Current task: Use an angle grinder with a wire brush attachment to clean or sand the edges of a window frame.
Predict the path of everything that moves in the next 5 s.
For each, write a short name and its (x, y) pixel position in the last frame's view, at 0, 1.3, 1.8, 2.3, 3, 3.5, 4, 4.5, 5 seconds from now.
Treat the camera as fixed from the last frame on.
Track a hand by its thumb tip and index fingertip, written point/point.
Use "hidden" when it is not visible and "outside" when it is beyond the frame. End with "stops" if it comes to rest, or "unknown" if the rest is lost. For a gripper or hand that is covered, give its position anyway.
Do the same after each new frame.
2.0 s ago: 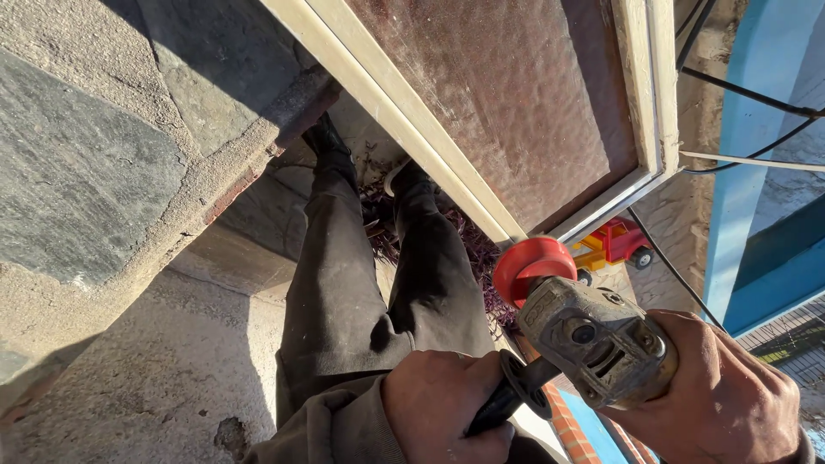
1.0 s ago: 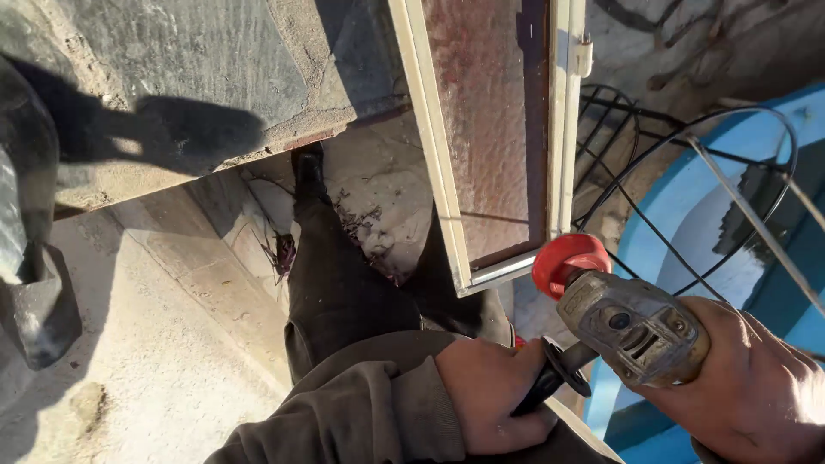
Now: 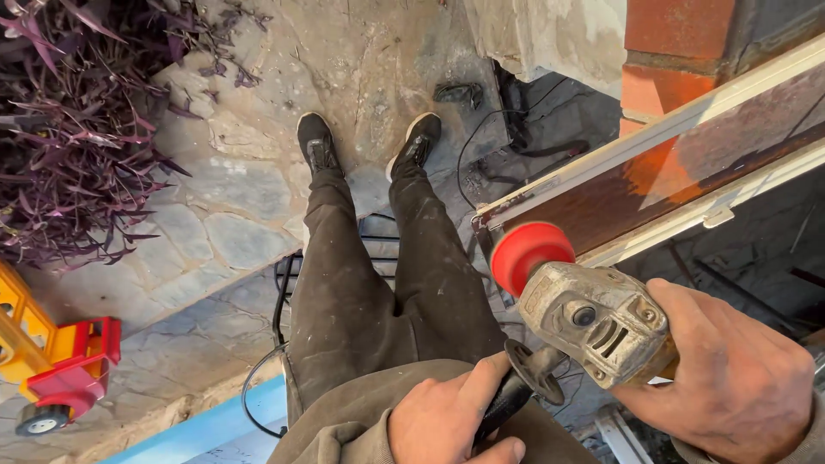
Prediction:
angle grinder with red wire cup brush: (590, 318) (585, 292) (588, 287) (634, 263) (658, 250) (609, 279) (600, 283) (593, 287) (588, 282)
left hand: (511, 450)/(504, 357) (506, 424)/(494, 352) (519, 411)/(499, 352) (562, 388)/(531, 340) (593, 370)/(554, 328) (533, 388)/(503, 343) (530, 377)/(507, 335) (525, 384)/(504, 346) (514, 384)/(493, 342)
right hand: (603, 364)/(662, 277) (589, 340)/(640, 253) (589, 326)/(639, 243) (632, 305)/(688, 216) (654, 287)/(719, 195) (586, 295)/(662, 230) (596, 293)/(667, 230) (594, 291)/(663, 228) (582, 299)/(650, 230)

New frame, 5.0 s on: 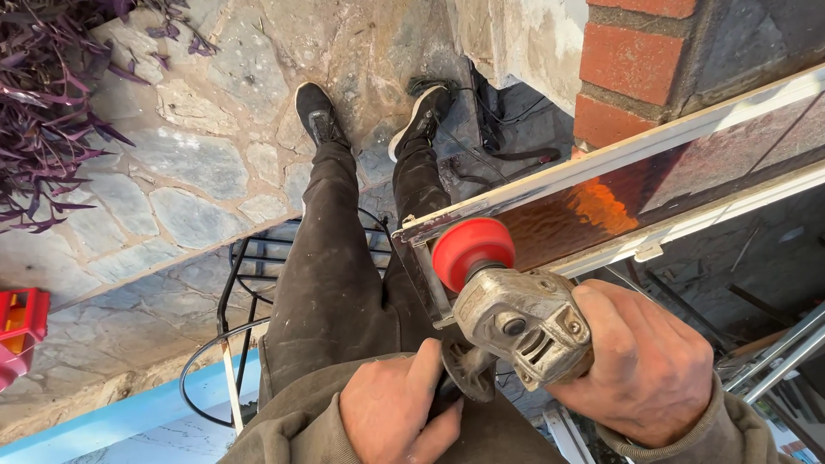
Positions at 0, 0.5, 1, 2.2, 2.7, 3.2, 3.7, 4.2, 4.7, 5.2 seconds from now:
angle grinder with red wire cup brush: (521, 322) (517, 328) (509, 329) (531, 323) (574, 302) (578, 338) (603, 294) (615, 288) (634, 282) (721, 251)
left hand: (441, 414)/(425, 369) (450, 413)/(434, 368) (445, 414)/(433, 365) (476, 402)/(460, 357) (504, 391)/(488, 345) (512, 422)/(494, 380) (543, 377)/(521, 346) (555, 373)/(535, 328) (573, 365)/(547, 319) (657, 343)/(609, 307)
right hand: (510, 343)/(579, 287) (522, 340)/(590, 287) (522, 341)/(577, 283) (553, 328)/(607, 274) (579, 314)/(647, 260) (594, 349)/(659, 292) (620, 301)/(685, 245) (628, 300)/(695, 238) (645, 290)/(719, 232) (708, 278)/(801, 206)

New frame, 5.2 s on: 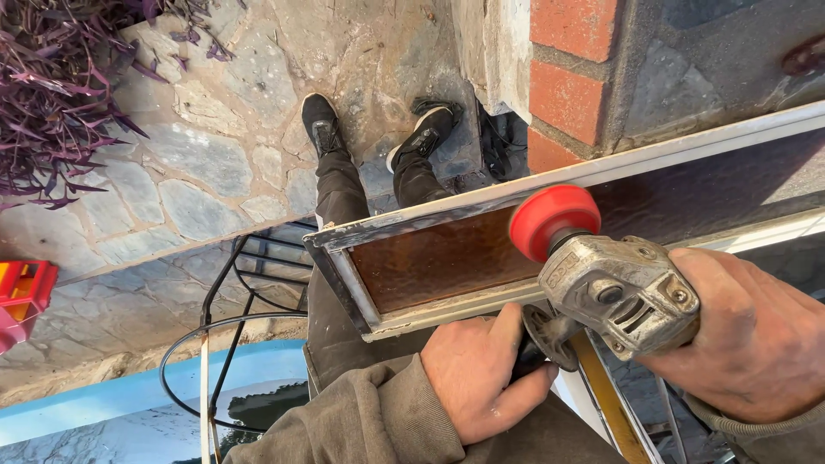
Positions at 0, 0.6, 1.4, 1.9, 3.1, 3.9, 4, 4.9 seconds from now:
angle grinder with red wire cup brush: (615, 291) (711, 269) (517, 318) (660, 278) outside (811, 244) outside outside
left hand: (547, 379)/(512, 338) (634, 368)/(585, 314) (472, 409)/(460, 309) (605, 374)/(580, 295) (739, 349)/(711, 257) (744, 339)/(687, 285) (797, 328)/(731, 270) outside
right hand: (605, 318)/(678, 252) (693, 311)/(787, 232) (534, 328)/(588, 262) (663, 310)/(753, 229) (800, 289)/outside (816, 278)/outside outside outside

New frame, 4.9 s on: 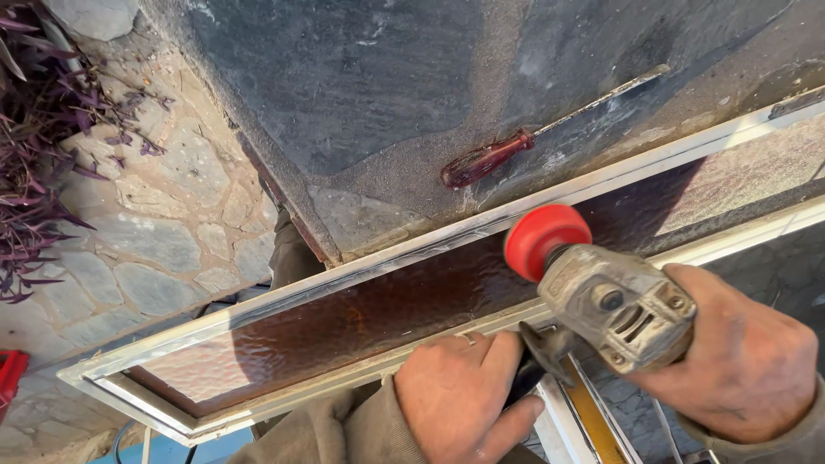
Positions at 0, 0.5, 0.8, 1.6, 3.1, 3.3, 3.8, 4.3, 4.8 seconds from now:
angle grinder with red wire cup brush: (615, 303) (579, 315) (564, 318) (532, 332) (493, 364) (487, 344) (508, 339) (476, 347) (447, 356)
left hand: (531, 414)/(500, 357) (502, 415)/(470, 364) (492, 413)/(463, 353) (469, 419)/(449, 340) (416, 452)/(390, 406) (421, 430)/(389, 388) (427, 431)/(392, 388) (418, 433)/(392, 381) (373, 448)/(350, 391)
right hand: (611, 344)/(676, 268) (567, 345)/(643, 275) (558, 353)/(635, 277) (532, 361)/(592, 290) (483, 386)/(546, 337) (481, 361)/(541, 316) (488, 371)/(554, 311) (471, 377)/(539, 314) (430, 389)/(488, 327)

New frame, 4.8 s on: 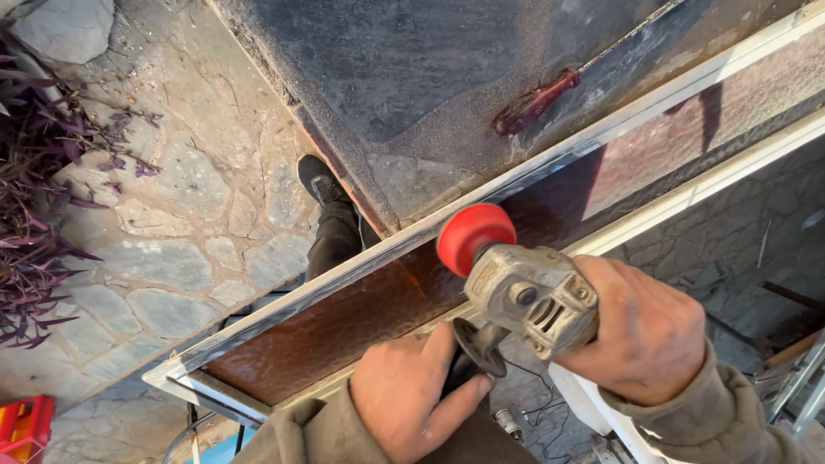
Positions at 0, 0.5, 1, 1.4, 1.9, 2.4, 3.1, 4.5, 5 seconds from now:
angle grinder with red wire cup brush: (531, 296) (504, 310) (481, 318) (450, 333) (466, 323) (533, 293) (478, 312) (467, 323) (339, 391)
left hand: (476, 393)/(439, 348) (472, 400)/(433, 365) (446, 404)/(415, 358) (439, 417)/(424, 358) (475, 404)/(453, 355) (529, 386)/(500, 347) (498, 395)/(475, 350) (480, 413)/(445, 343) outside/(331, 414)
right hand: (519, 330)/(575, 258) (506, 340)/(552, 269) (479, 347)/(525, 275) (463, 359)/(479, 287) (489, 334)/(476, 274) (547, 298)/(534, 239) (512, 319)/(483, 260) (488, 334)/(469, 277) (337, 419)/(332, 346)

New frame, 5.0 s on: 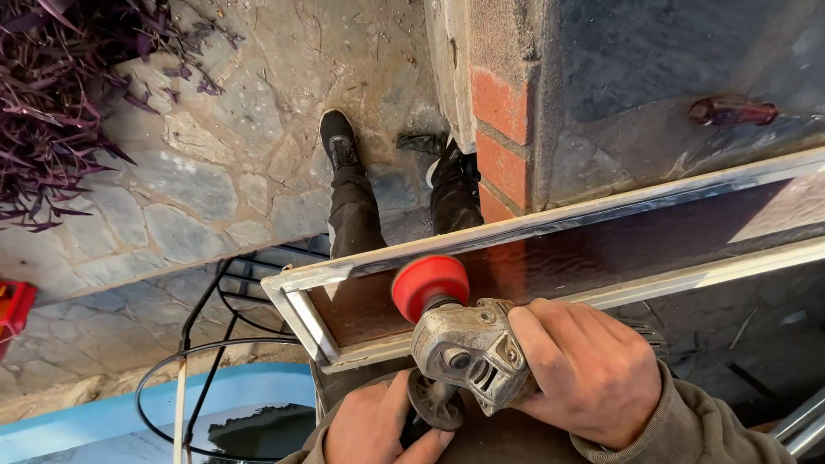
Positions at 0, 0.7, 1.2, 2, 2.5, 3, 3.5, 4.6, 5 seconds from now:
angle grinder with red wire cup brush: (472, 351) (466, 355) (483, 349) (486, 351) (511, 343) (499, 339) (512, 340) (527, 341) (502, 345)
left hand: (444, 436)/(433, 373) (410, 440)/(405, 375) (425, 434)/(422, 358) (423, 430)/(419, 356) (442, 425)/(431, 359) (438, 426)/(426, 348) (462, 428)/(439, 358) (495, 429)/(470, 372) (467, 433)/(448, 374)
right hand: (481, 376)/(522, 302) (478, 372)/(535, 313) (483, 376)/(550, 309) (497, 371)/(563, 310) (512, 371)/(583, 306) (511, 370)/(582, 296) (534, 370)/(596, 287) (565, 361)/(612, 284) (554, 358)/(596, 287)

